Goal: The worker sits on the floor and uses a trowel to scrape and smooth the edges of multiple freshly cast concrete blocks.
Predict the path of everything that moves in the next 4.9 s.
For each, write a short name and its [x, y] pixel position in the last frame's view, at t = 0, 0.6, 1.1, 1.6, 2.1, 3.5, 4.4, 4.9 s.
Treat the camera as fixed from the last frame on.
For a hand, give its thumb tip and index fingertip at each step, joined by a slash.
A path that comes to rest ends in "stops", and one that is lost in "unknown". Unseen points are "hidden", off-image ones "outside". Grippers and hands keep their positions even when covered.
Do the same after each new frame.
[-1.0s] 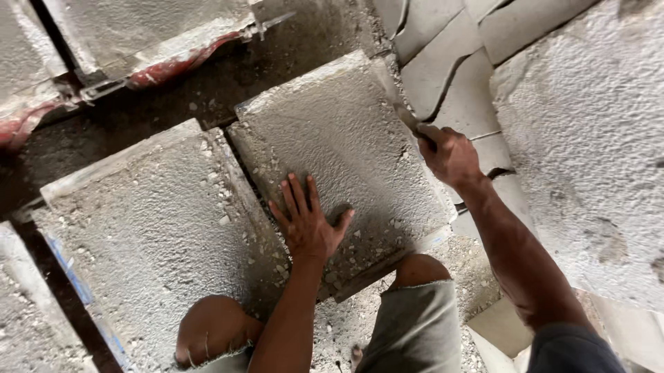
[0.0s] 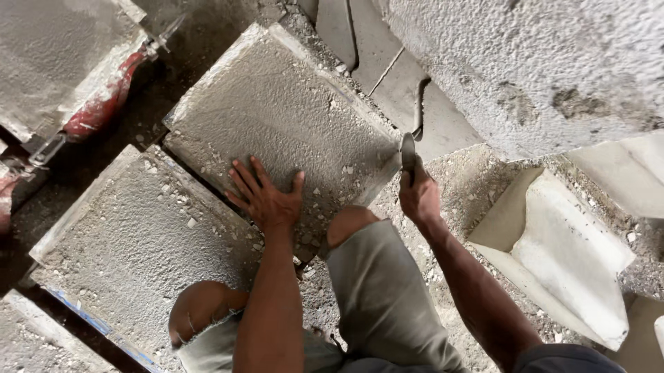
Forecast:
small metal trowel: [408, 157] [388, 165] [392, 167] [402, 161] [342, 89] [259, 48] [260, 55] [270, 23]
right hand: [403, 181]/[412, 165] [377, 187]/[387, 163] [397, 185]/[396, 164] [408, 179]/[402, 163] [351, 115]/[347, 110] [262, 64]/[264, 59] [277, 77]/[255, 52] [285, 58]/[264, 39]

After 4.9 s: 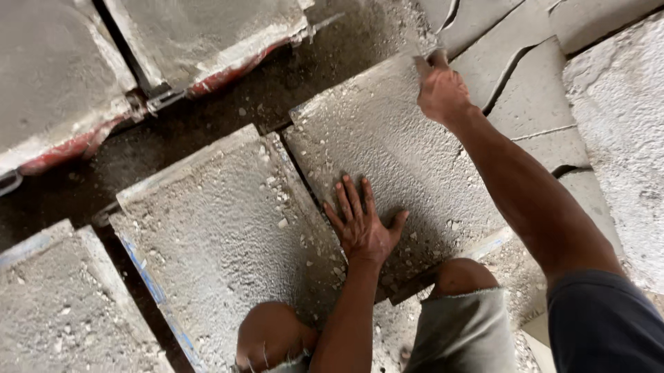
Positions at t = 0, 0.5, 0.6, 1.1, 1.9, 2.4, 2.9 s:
small metal trowel: [431, 57] [350, 106] [372, 92] [372, 89] [365, 89] [377, 76] [388, 73]
left hand: [408, 218]/[363, 186] [340, 210]/[310, 179] [295, 231]/[241, 175] [287, 256]/[225, 193] [287, 253]/[229, 192] [290, 252]/[231, 191] [297, 249]/[232, 191]
right hand: [430, 95]/[415, 69] [364, 134]/[370, 137] [375, 119]/[387, 125] [358, 115]/[378, 121] [333, 120]/[354, 117] [314, 119]/[331, 113] [383, 85]/[409, 84]

